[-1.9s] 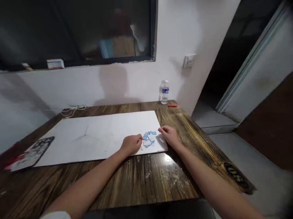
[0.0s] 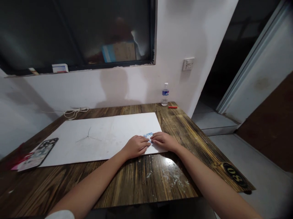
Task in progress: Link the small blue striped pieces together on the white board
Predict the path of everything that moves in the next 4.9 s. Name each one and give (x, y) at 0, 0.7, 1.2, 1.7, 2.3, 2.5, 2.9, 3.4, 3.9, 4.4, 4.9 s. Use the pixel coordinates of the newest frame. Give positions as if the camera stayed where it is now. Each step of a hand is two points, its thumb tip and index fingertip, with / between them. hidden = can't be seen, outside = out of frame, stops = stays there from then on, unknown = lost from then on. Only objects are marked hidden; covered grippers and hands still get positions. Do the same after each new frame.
bunch of small blue striped pieces: (149, 137) (148, 138) (149, 139) (149, 139) (148, 140) (148, 141) (149, 140) (145, 143) (143, 143) (148, 143) (145, 145)
left hand: (147, 147)/(152, 145) (144, 141)/(145, 134) (143, 141)/(148, 139) (145, 144)/(148, 144) (139, 141)/(142, 142) (139, 140)/(143, 140) (145, 145)/(148, 143) unknown
right hand: (153, 141)/(150, 143) (154, 140)/(153, 142) (155, 138)/(154, 139) (155, 140)/(152, 140) (155, 141)/(154, 142) (155, 142)/(153, 143) (155, 140)/(152, 140) (155, 141)/(152, 140) (153, 149)/(147, 145) (154, 145)/(150, 139) (153, 149)/(148, 146)

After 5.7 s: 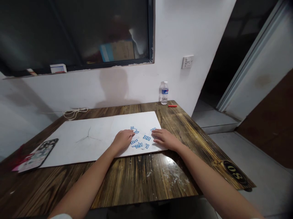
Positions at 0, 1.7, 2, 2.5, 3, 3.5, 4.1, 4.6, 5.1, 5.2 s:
bunch of small blue striped pieces: (139, 143) (141, 145) (140, 145) (140, 145) (146, 144) (147, 143) (146, 144) (144, 144) stops
left hand: (132, 135)/(136, 134) (132, 146)/(137, 144) (131, 145)/(137, 144) (131, 146)/(137, 144) (137, 150)/(143, 145) (140, 151)/(145, 144) (140, 152)/(144, 148) (139, 148)/(143, 145) (139, 147)/(142, 144) (138, 145)/(142, 142)
right hand: (154, 141)/(150, 135) (153, 141)/(149, 140) (147, 137)/(142, 133) (146, 133)/(143, 129) (154, 141)/(148, 138) (152, 138)/(148, 135) (150, 147)/(145, 138) (149, 142)/(148, 142) (150, 140)/(147, 140) (149, 139)/(146, 139)

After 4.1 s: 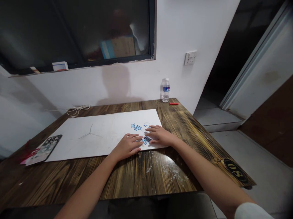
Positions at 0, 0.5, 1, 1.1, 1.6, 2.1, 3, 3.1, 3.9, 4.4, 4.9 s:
bunch of small blue striped pieces: (146, 141) (144, 141) (142, 141) (142, 140) (139, 141) (135, 140) (136, 140) (137, 140) (138, 140) (136, 139) (136, 138)
left hand: (140, 149)/(144, 145) (139, 145)/(143, 142) (138, 143)/(142, 141) (138, 142)/(142, 139) (139, 140)/(140, 137) (134, 136)/(135, 134) (136, 138)/(137, 136) (137, 138)/(137, 137) (138, 139)/(138, 136) (136, 138)/(137, 135) (136, 138)/(136, 135)
right hand: (150, 144)/(145, 135) (149, 139)/(148, 139) (150, 137)/(147, 137) (149, 136)/(146, 136) (142, 141)/(138, 142) (143, 146)/(143, 141) (146, 135)/(145, 136) (144, 137)/(143, 137) (143, 141)/(140, 140) (157, 133)/(156, 131) (157, 135)/(157, 132)

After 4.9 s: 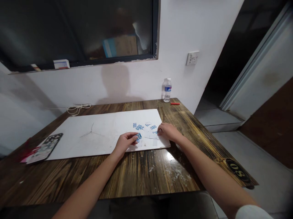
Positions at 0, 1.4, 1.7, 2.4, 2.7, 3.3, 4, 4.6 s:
small blue striped piece: (155, 133) (152, 126) (143, 138) hidden hidden hidden hidden hidden
right hand: (159, 134)/(159, 131) (155, 127)/(156, 127) (145, 138)/(146, 136) (154, 130)/(151, 127) (156, 132)/(152, 128) (157, 133)/(155, 133) (156, 132)/(152, 130) (155, 133)/(156, 133)

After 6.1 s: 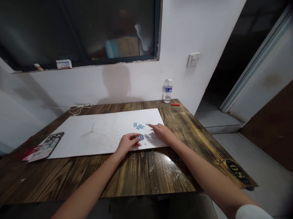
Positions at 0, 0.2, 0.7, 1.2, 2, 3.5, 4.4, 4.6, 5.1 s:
bunch of small blue striped pieces: (141, 137) (141, 138) (139, 139) (139, 138) (139, 138) (135, 136) stops
small blue striped piece: (135, 125) (135, 125) (135, 125) (135, 125) (135, 125) (135, 125) (133, 126) (135, 127) (140, 128)
small cluster of blue striped pieces: (140, 127) (140, 127) (140, 127) (140, 127) (138, 129) (133, 133) hidden hidden hidden
left hand: (142, 138)/(141, 135) (142, 138)/(141, 135) (139, 136)/(141, 134) (139, 137)/(139, 134) (139, 137)/(138, 135) (132, 133)/(133, 131) (135, 135)/(136, 133) stops
right hand: (154, 131)/(149, 126) (148, 134)/(145, 134) (143, 142)/(139, 142) (148, 131)/(146, 130) (140, 130)/(140, 130) (137, 128)/(135, 126) (135, 128)/(136, 128) (134, 127)/(134, 127) (139, 126)/(138, 125)

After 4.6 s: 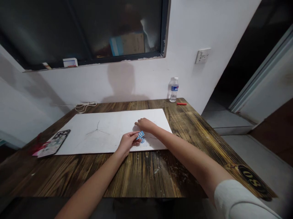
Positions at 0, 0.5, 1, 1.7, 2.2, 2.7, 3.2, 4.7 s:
small blue striped piece: hidden hidden hidden hidden (153, 124) (154, 126) (144, 134) hidden
small blue striped piece: (140, 126) (145, 127) stops
left hand: (140, 134)/(140, 132) (139, 134)/(140, 132) (141, 134)/(141, 132) (145, 137)/(146, 136) (142, 134)/(142, 132) (142, 134)/(142, 132) (143, 135)/(143, 133) (144, 136)/(143, 134)
right hand: (139, 126)/(138, 125) (143, 126)/(143, 124) (139, 134)/(141, 132) (143, 134)/(148, 133) (157, 125)/(154, 123) (157, 126)/(154, 125) (145, 135)/(144, 133) (158, 131)/(155, 130)

